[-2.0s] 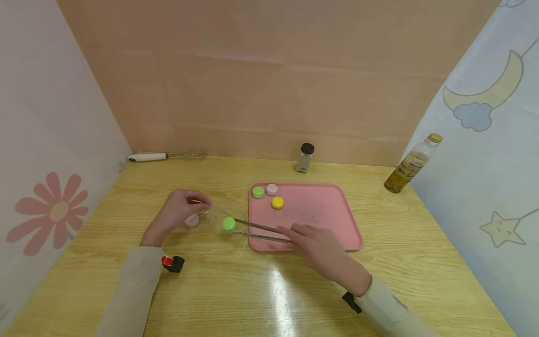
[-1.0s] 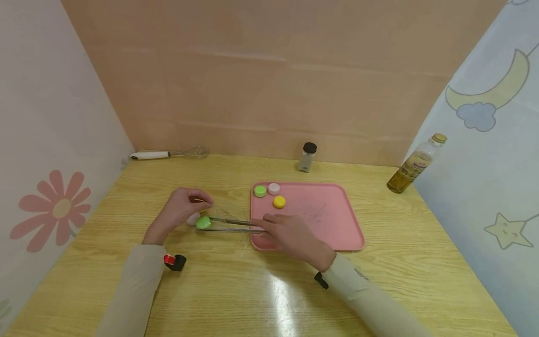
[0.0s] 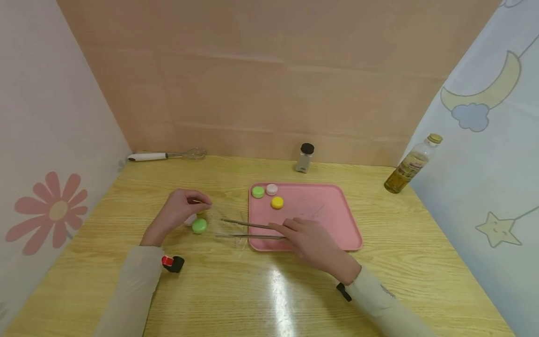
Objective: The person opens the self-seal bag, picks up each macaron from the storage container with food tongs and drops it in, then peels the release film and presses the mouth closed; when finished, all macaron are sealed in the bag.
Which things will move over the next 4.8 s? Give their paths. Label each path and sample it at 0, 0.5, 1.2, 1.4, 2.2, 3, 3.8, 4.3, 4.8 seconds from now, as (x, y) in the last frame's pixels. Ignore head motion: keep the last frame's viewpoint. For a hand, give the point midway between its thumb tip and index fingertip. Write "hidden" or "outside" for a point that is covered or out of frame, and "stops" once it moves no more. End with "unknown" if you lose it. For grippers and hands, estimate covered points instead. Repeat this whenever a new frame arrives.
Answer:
metal food tongs: (263, 231) (297, 234) (332, 229) (332, 229) (317, 217) (314, 212) (311, 221) (290, 237) (273, 230)
yellow macaron: (277, 202) (277, 202) (277, 202) (277, 202) (277, 202) (278, 201) (269, 209) (245, 229) (230, 224)
right hand: (281, 235) (314, 240) (351, 239) (349, 238) (335, 225) (335, 220) (331, 229) (313, 240) (296, 235)

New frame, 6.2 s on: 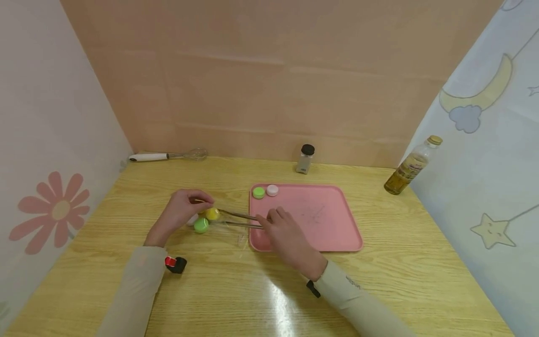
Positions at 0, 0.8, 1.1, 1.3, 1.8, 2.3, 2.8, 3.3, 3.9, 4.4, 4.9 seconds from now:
metal food tongs: (251, 222) (271, 226) (289, 230) (303, 227) (321, 220) (320, 215) (311, 209) (307, 205) (307, 205) (307, 213) (291, 232)
pale pink macaron: (272, 190) (272, 190) (272, 190) (272, 190) (272, 190) (272, 190) (272, 190) (272, 190) (274, 190) (268, 198) (248, 223)
right hand: (268, 226) (293, 232) (310, 236) (323, 236) (339, 230) (338, 223) (328, 216) (319, 211) (321, 211) (324, 221) (313, 237)

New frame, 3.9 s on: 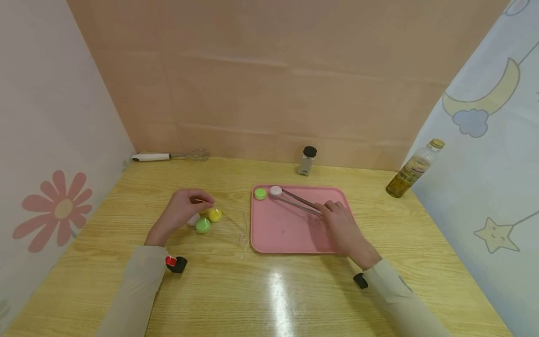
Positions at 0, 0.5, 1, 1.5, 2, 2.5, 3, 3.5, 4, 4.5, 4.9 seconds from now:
metal food tongs: (308, 207) (309, 215) (292, 234) (284, 231) (287, 239) (275, 229) (259, 230) (257, 231) (270, 232) (306, 216) (307, 211)
pale pink macaron: (275, 191) (269, 199) (249, 224) (243, 222) (243, 231) (235, 223) (218, 227) stops
right hand: (323, 213) (326, 223) (315, 239) (311, 236) (310, 244) (296, 235) (275, 235) (274, 237) (292, 238) (324, 226) (324, 219)

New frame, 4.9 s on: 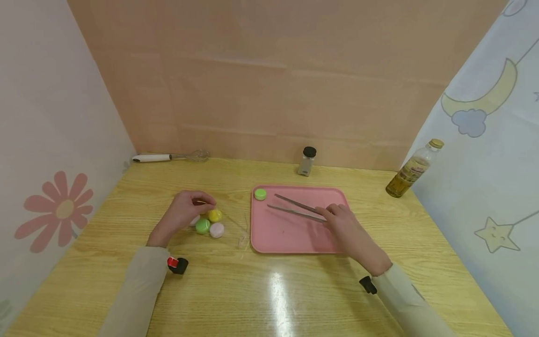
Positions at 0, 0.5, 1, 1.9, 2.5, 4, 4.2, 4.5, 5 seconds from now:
metal food tongs: (307, 212) (298, 207) (296, 205) (302, 223) (281, 232) (299, 232) (336, 237) (371, 239) (409, 239)
green macaron: (260, 194) (260, 194) (260, 193) (262, 212) (238, 226) (228, 220) stops
right hand: (324, 219) (314, 213) (308, 211) (322, 230) (297, 241) (317, 238) (351, 246) (386, 253) (425, 253)

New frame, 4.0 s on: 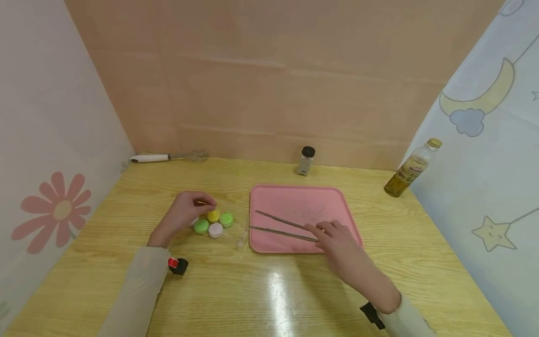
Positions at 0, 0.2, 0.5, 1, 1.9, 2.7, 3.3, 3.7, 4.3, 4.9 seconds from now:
metal food tongs: (296, 231) (334, 236) (370, 238) (407, 238) (413, 242) stops
clear self-seal bag: (219, 226) (219, 226) (219, 226) (219, 226) (219, 226) (220, 226) (221, 228) (223, 227) (224, 227) (261, 235)
green macaron: (201, 226) (201, 226) (201, 226) (201, 226) (201, 226) (201, 226) (201, 226) (201, 226) (221, 239) (277, 248)
yellow macaron: (214, 216) (214, 216) (214, 216) (214, 216) (214, 216) (214, 216) (214, 216) (214, 216) (219, 223) (256, 246)
pale pink macaron: (216, 230) (216, 230) (216, 230) (216, 230) (216, 230) (216, 230) (216, 230) (216, 230) (231, 231) (266, 239)
green macaron: (227, 220) (227, 220) (227, 220) (227, 220) (227, 220) (227, 220) (227, 220) (227, 220) (228, 215) (247, 235)
pale pink macaron: (194, 222) (194, 222) (194, 222) (194, 222) hidden hidden hidden hidden (207, 238) (264, 253)
left hand: (216, 208) (216, 208) (216, 208) (216, 209) (216, 210) (238, 203) (248, 209) (246, 212) (234, 194) (235, 209)
right hand: (316, 238) (350, 245) (385, 252) (424, 252) (386, 241) (254, 275) (222, 258) (221, 252) (246, 246) (296, 229)

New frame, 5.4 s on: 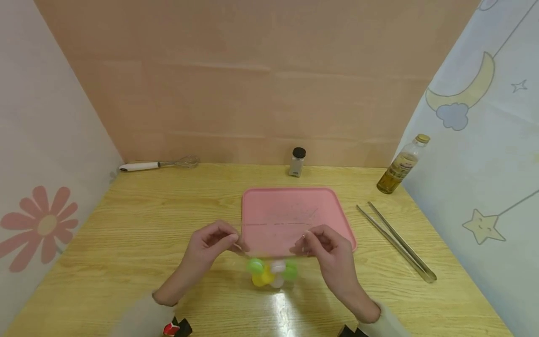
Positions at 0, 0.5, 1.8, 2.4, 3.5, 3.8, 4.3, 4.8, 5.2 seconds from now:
clear self-seal bag: (272, 260) (273, 262) (271, 267) (265, 272) (264, 274) (264, 274) (266, 274) (267, 273) (272, 270)
yellow macaron: (267, 274) (269, 272) (271, 279) (272, 281) stops
green macaron: (255, 266) (257, 264) (261, 271) (261, 273) (262, 274) stops
left hand: (239, 240) (247, 240) (256, 249) (258, 249) (259, 251) (259, 251) (262, 255) stops
right hand: (307, 238) (313, 235) (296, 221) (263, 238) (258, 240) (259, 240) (266, 239) (276, 232) (295, 218)

